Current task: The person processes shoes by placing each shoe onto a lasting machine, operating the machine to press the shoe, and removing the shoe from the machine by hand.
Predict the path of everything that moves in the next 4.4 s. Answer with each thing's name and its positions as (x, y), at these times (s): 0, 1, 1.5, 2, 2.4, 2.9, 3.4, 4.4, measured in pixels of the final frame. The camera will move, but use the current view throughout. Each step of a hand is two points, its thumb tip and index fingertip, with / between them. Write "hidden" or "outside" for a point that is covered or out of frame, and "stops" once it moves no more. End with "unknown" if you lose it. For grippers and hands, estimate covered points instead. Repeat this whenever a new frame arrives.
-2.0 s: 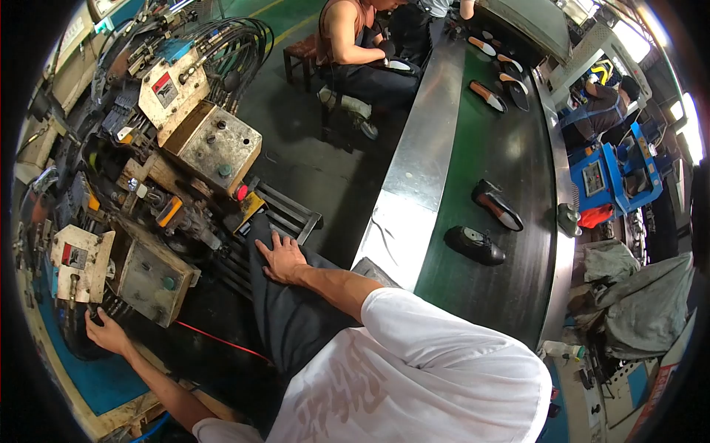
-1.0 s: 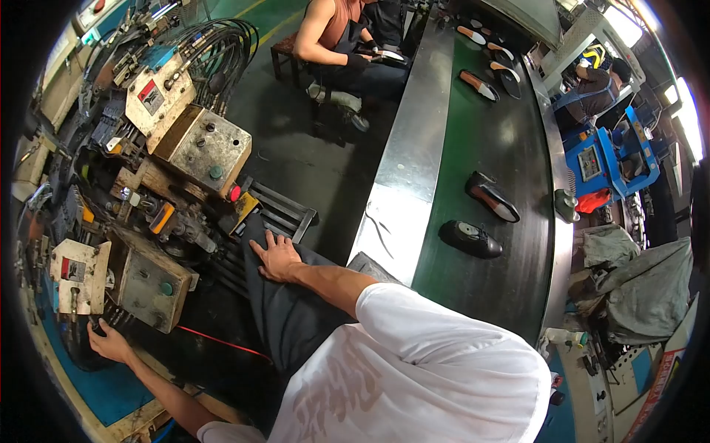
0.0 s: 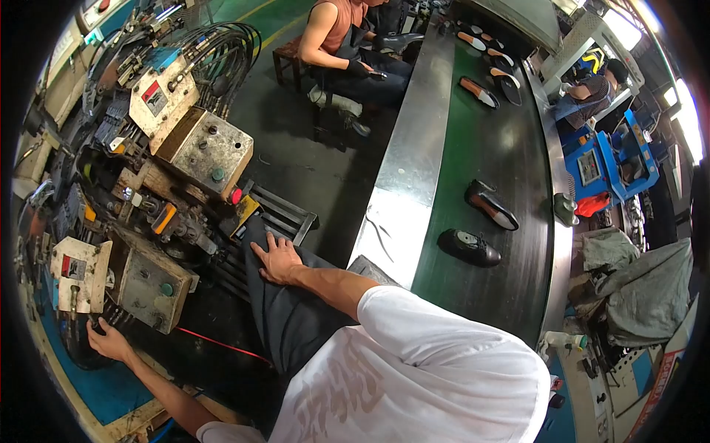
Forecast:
black leather shoe on a last, white and tan bottom: (470, 248) (470, 248) (470, 248) (470, 248) hidden hidden hidden (458, 271)

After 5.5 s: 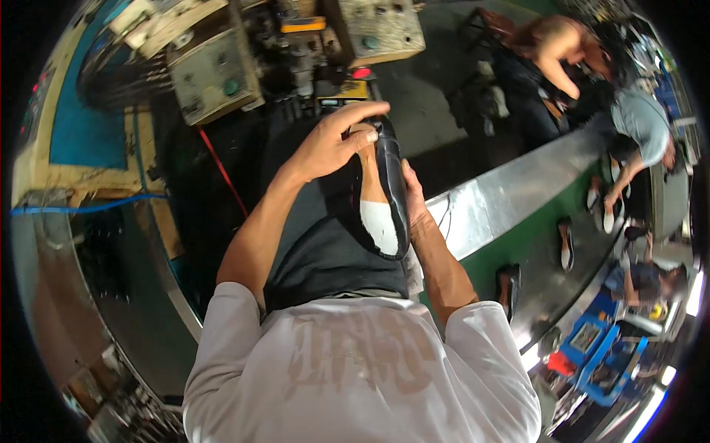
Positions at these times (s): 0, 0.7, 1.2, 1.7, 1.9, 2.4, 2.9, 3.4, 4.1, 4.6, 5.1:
black leather shoe on a last, white and tan bottom: (382, 188) (329, 184) (299, 59) outside outside outside outside outside stops
black leather shoe on a last, white and orange-brown bottom: (507, 290) (507, 290) hidden hidden hidden hidden hidden hidden (483, 304) (462, 296) (428, 191)
left hand: (374, 137)/(384, 105) (311, 137)/(311, 130) (240, 67)/(248, 52) (295, 135)/(287, 121) (294, 136)/(286, 122) (292, 135)/(286, 123) (290, 130)/(284, 118) (292, 131)/(286, 118) (289, 132)/(286, 119) (301, 132)/(302, 118) (424, 132)/(431, 106)
right hand: (410, 158)/(367, 163) (349, 238)/(325, 203) (331, 141)/(301, 92) (275, 18)/outside (270, 17)/outside outside outside outside (487, 330)/(511, 323) (472, 300)/(493, 308) (433, 206)/(447, 188)

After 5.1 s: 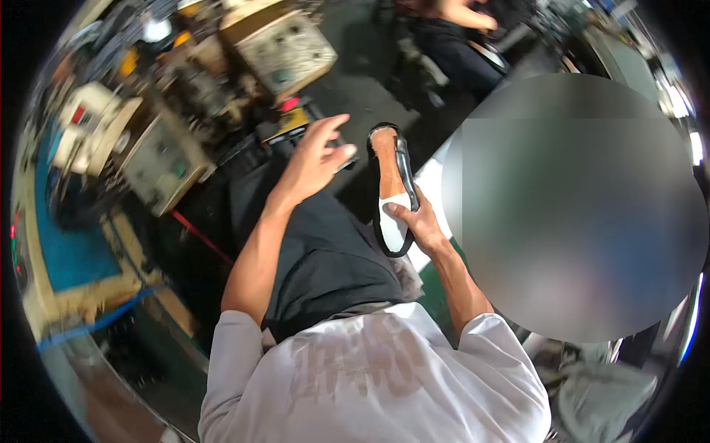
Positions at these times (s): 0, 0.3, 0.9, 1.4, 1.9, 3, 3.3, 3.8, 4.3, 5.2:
black leather shoe on a last, white and tan bottom: (156, 30) hidden hidden hidden hidden (167, 161) (210, 220) (225, 213) (222, 205) (244, 425)
black leather shoe on a last, white and orange-brown bottom: (393, 188) (307, 212) (314, 215) (318, 216) (314, 197) (175, 49) (175, 61) (163, 56) (158, 38) (155, 38)
left hand: (347, 148)/(345, 119) (261, 170)/(264, 160) (268, 176)/(273, 167) (276, 173)/(282, 164) (272, 161)/(276, 157) (130, 176)/(170, 145) (194, 222)/(211, 209) (213, 211)/(219, 202) (215, 205)/(218, 199) (235, 425)/(252, 429)
right hand: (388, 209)/(400, 184) (313, 234)/(315, 195) (284, 205)/(290, 170) (295, 173)/(297, 168) (334, 248)/(306, 217) (190, 87)/(170, 64) (187, 101)/(170, 77) (166, 98)/(153, 66) (146, 74)/(135, 48) (258, 178)/(247, 172)

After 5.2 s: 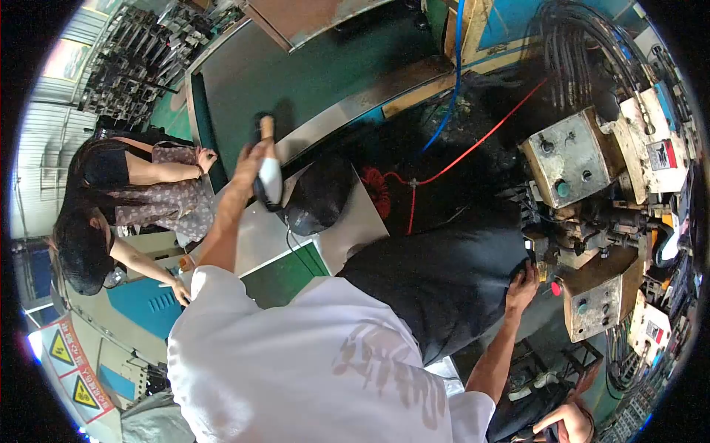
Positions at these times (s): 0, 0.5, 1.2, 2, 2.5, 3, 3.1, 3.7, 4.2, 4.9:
black leather shoe on a last, white and tan bottom: (267, 163) (239, 212) hidden hidden hidden hidden hidden hidden hidden hidden
black leather shoe on a last, white and orange-brown bottom: (669, 244) (669, 244) (669, 244) (669, 244) (669, 244) (669, 244) (669, 244) (634, 266) (623, 259) (242, 189)
left hand: (264, 140)/(250, 146) (243, 180)/(237, 174) (517, 256)/(527, 244) (524, 260)/(530, 248) (518, 254)/(524, 243) (633, 208)/(627, 209) (645, 208)/(637, 210) (653, 262)/(642, 266) (594, 268)/(633, 222) (245, 183)/(223, 176)
right hand: (523, 272)/(532, 262) (521, 271)/(528, 265) (525, 283)/(531, 281) (532, 277)/(531, 279) (527, 280)/(532, 279) (525, 284)/(531, 283) (526, 284)/(531, 282) (533, 287)/(532, 287) (526, 282)/(531, 283) (525, 270)/(532, 266)

